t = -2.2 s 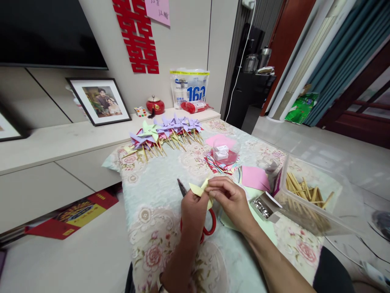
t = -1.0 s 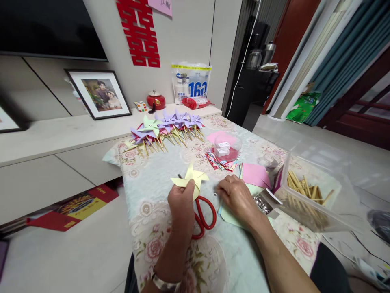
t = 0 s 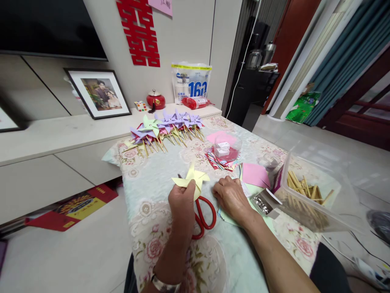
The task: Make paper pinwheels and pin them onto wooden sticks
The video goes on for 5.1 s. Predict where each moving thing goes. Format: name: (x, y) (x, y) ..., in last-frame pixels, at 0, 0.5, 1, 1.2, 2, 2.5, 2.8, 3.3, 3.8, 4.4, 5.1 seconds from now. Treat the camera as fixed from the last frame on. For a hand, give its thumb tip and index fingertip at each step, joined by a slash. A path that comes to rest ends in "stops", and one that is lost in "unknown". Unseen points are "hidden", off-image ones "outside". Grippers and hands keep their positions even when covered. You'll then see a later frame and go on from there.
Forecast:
yellow paper pinwheel: (192, 180) (202, 183) (208, 185) (209, 186) (210, 187) (210, 187) (210, 187) (210, 187) (211, 187) stops
left hand: (195, 179)/(194, 180) (207, 182)/(205, 180) (215, 185)/(212, 182) (215, 187)/(213, 185) (216, 188)/(214, 188) (217, 188)/(215, 185) (217, 188)/(215, 184) (216, 189)/(213, 184) (217, 190)/(214, 185) (217, 187)/(213, 181) (220, 189)/(217, 183)
right hand: (218, 192)/(217, 197) (220, 184)/(219, 189) (217, 186)/(216, 191) (217, 186)/(217, 192) (217, 188)/(219, 193) (217, 187)/(219, 191) (216, 188)/(218, 189) (216, 188)/(217, 190) (216, 186)/(217, 185) (223, 177)/(220, 167) (217, 187)/(223, 191)

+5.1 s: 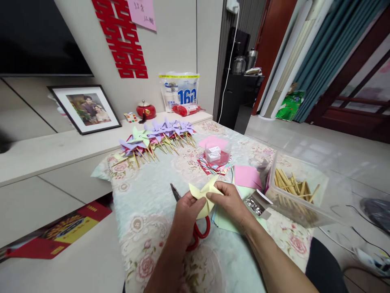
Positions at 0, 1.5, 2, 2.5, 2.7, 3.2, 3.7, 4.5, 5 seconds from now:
yellow paper pinwheel: (205, 195) hidden hidden (233, 185) (223, 193) (211, 214) (215, 217) (218, 197) (225, 201)
wooden stick: hidden hidden (260, 154) (203, 174) (198, 173) (196, 180) (189, 197) (212, 185) (218, 188)

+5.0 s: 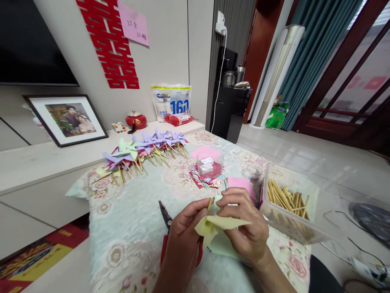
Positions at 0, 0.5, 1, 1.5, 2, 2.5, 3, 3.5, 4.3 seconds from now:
yellow paper pinwheel: (216, 225) (219, 222) (220, 222) (219, 224) (219, 225) (219, 225) (220, 226) (219, 226) (223, 231)
left hand: (210, 209)/(213, 203) (213, 219)/(217, 209) (213, 220)/(219, 212) (211, 220)/(220, 211) (211, 222)/(222, 216) (209, 222)/(220, 215) (208, 222)/(220, 214) (208, 221)/(220, 213) (208, 229)/(222, 219)
right hand: (224, 216)/(217, 219) (229, 213)/(221, 213) (229, 217)/(222, 216) (228, 218)/(222, 217) (226, 219)/(220, 221) (228, 219)/(221, 221) (228, 220)/(221, 222) (228, 220)/(221, 222) (232, 226)/(224, 227)

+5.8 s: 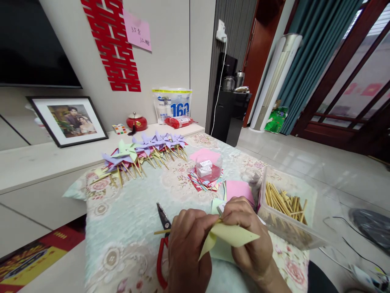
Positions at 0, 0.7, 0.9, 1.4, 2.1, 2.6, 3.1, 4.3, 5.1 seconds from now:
yellow paper pinwheel: (224, 234) (206, 204) (209, 208) (212, 211) (199, 198) (199, 199) (179, 193) (177, 194) (183, 194)
wooden stick: (186, 226) (196, 254) (197, 258) (197, 258) (201, 246) (201, 245) (190, 230) (190, 230) (207, 201)
silver thumbtack: hidden (206, 204) (209, 208) (212, 211) (199, 199) (199, 199) (179, 193) (177, 194) (183, 194)
left hand: (206, 234)/(219, 222) (210, 217)/(207, 217) (212, 219)/(209, 217) (215, 221)/(211, 219) (206, 212)/(201, 205) (205, 211)/(200, 204) (186, 205)/(182, 201) (181, 205)/(178, 206) (181, 206)/(179, 203)
right hand: (229, 224)/(224, 225) (234, 200)/(229, 186) (229, 201)/(222, 189) (225, 202)/(214, 200) (214, 208)/(209, 198) (214, 208)/(209, 199) (190, 248)/(197, 253) (191, 248)/(199, 253) (224, 206)/(217, 207)

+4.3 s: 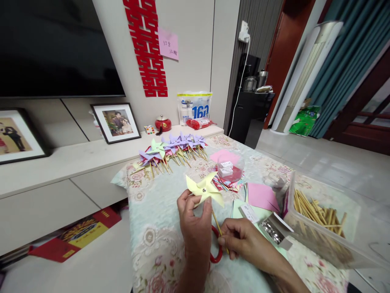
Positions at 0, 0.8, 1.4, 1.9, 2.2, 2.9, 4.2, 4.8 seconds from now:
yellow paper pinwheel: (204, 190) (209, 191) (207, 192) (215, 175) (204, 177) (170, 138) (170, 144) (170, 143)
wooden stick: (216, 222) (230, 199) (228, 200) (230, 197) (218, 202) (177, 153) (178, 156) (173, 155)
silver thumbtack: (204, 190) (209, 191) (206, 192) (215, 175) (206, 177) (169, 137) (170, 144) hidden
left hand: (208, 199)/(205, 200) (207, 200)/(206, 197) (207, 199)/(205, 199) (221, 203)/(222, 199) (220, 199)/(221, 209) (199, 195)/(212, 189) (189, 194)/(202, 188) (201, 197)/(211, 194)
right hand: (218, 239)/(225, 245) (247, 206)/(240, 206) (247, 208)/(240, 209) (238, 210)/(235, 212) (226, 216)/(224, 221) (181, 161)/(180, 163) (177, 163)/(181, 165) (175, 161)/(173, 164)

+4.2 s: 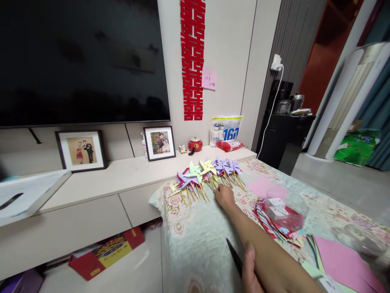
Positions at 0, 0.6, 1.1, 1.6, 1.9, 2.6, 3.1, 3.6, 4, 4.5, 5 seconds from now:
left hand: (252, 244)/(257, 233) (272, 255)/(276, 247) outside outside/(321, 275) outside/(319, 271) (327, 292)/(321, 273) (322, 286)/(320, 272) (320, 285)/(320, 273) (325, 287)/(320, 274) (325, 288)/(320, 274) (326, 290)/(320, 274)
right hand: (214, 190)/(218, 191) (218, 189)/(216, 192) (268, 268)/(267, 274) (380, 286)/(361, 270) outside/(366, 285) outside/(372, 291) outside/(371, 288) (371, 280)/(356, 272) (348, 254)/(333, 245) (342, 262)/(333, 246) (343, 265)/(330, 242)

